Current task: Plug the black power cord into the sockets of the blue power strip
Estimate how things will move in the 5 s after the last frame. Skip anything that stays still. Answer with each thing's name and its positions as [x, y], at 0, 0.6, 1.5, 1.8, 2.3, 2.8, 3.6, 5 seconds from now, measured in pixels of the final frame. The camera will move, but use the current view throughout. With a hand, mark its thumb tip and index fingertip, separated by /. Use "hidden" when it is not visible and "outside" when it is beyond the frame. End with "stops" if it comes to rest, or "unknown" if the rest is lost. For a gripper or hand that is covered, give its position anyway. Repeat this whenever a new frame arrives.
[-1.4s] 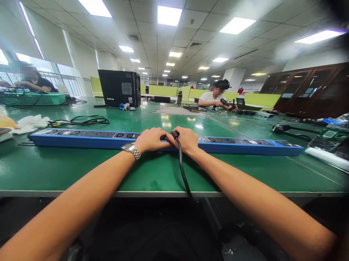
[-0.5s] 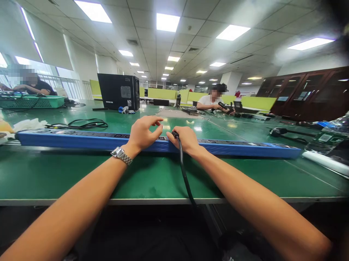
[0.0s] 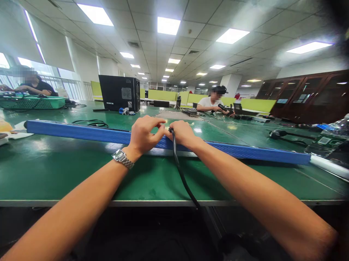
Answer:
long blue power strip: [168, 143] [170, 141] [173, 139] [174, 138] [175, 136] [173, 137] [171, 136] [160, 148]
black power cord: [179, 167] [172, 165] [173, 161] [171, 161] [171, 159] [169, 160] [169, 160] [149, 174]
left hand: [163, 126]/[166, 124] [157, 123]/[160, 122] [154, 120]/[158, 120] [154, 119]/[157, 119] [155, 119]/[159, 120] [162, 124]/[154, 136] [157, 122]/[146, 137] [146, 128]/[141, 138]
right hand: [165, 131]/[171, 134] [164, 130]/[164, 131] [167, 127]/[169, 128] [170, 126]/[171, 127] [167, 126]/[169, 126] [165, 127]/[166, 127] [164, 126]/[164, 126] [153, 139]/[152, 141]

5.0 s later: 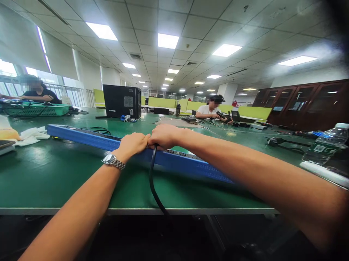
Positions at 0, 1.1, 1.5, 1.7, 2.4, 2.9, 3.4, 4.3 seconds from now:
black power cord: [152, 181] [160, 178] [160, 180] [161, 180] [201, 181] [212, 182] stops
left hand: [149, 137]/[144, 145] [152, 138]/[149, 147] [155, 143]/[150, 149] [158, 146]/[153, 153] [156, 145]/[151, 153] [159, 145]/[152, 151] [161, 144]/[152, 152] [163, 148]/[153, 153]
right hand: [156, 147]/[155, 148] [157, 147]/[163, 143] [158, 147]/[162, 147] [159, 147]/[163, 150] [186, 139]/[186, 147] [191, 145]/[192, 151] [190, 148]/[189, 150] [190, 149]/[189, 151]

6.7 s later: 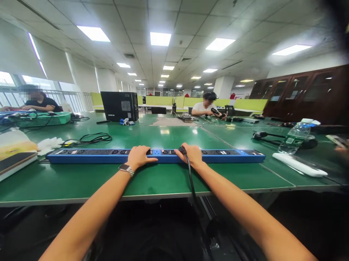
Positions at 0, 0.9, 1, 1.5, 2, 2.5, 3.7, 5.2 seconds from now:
black power cord: [191, 178] [194, 174] [194, 172] [193, 172] [192, 172] [174, 169] [179, 120] [112, 180]
left hand: [158, 158]/[150, 151] [158, 159]/[151, 150] [157, 159]/[152, 150] [156, 158]/[153, 148] [156, 157]/[152, 148] [162, 158]/[165, 145] [136, 129]/[135, 130] [136, 150]/[137, 147]
right hand: [176, 149]/[183, 149] [177, 147]/[182, 149] [176, 147]/[181, 149] [177, 148]/[180, 149] [176, 148]/[181, 150] [160, 149]/[160, 147] [193, 122]/[192, 136] [185, 144]/[184, 148]

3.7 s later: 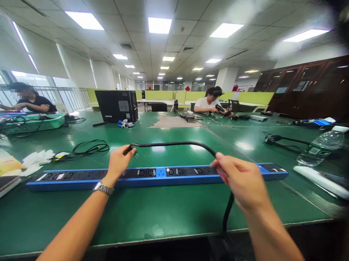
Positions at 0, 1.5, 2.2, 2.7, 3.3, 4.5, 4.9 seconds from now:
black power cord: [191, 144] [107, 220] [107, 218] [107, 217] [107, 216] stops
left hand: [136, 149]/[135, 149] [137, 173]/[137, 168] [137, 173]/[135, 165] [135, 174]/[135, 165] [136, 174]/[135, 165] [136, 175]/[136, 165] [132, 176]/[136, 165]
right hand: [216, 158]/[211, 172] [194, 163]/[193, 166] stops

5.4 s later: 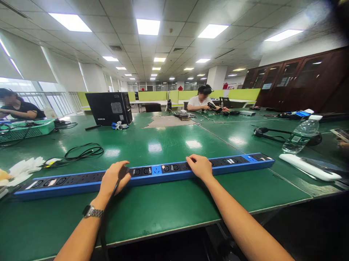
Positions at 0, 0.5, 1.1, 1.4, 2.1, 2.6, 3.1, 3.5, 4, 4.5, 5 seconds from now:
black power cord: [104, 214] [105, 213] [104, 213] [104, 213] [104, 212] [104, 207] [147, 204] [151, 208] stops
left hand: [128, 173]/[129, 164] [128, 173]/[128, 166] [130, 172]/[125, 168] [130, 172]/[126, 168] [127, 174]/[126, 165] [127, 167]/[122, 161] [159, 165]/[156, 162] [160, 171]/[160, 166] [158, 173]/[159, 162] stops

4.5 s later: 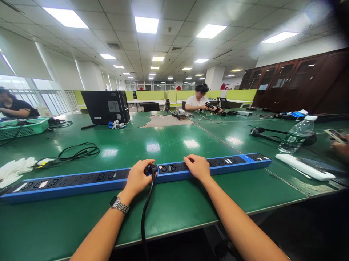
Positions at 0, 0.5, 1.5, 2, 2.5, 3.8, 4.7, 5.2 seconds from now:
black power cord: [145, 210] [144, 211] [130, 206] [132, 208] [130, 206] [140, 203] [137, 204] [125, 198]
left hand: [155, 173]/[155, 162] [155, 172]/[155, 163] [150, 162]/[148, 157] [152, 167]/[151, 162] [151, 165]/[151, 162] [159, 160]/[156, 162] stops

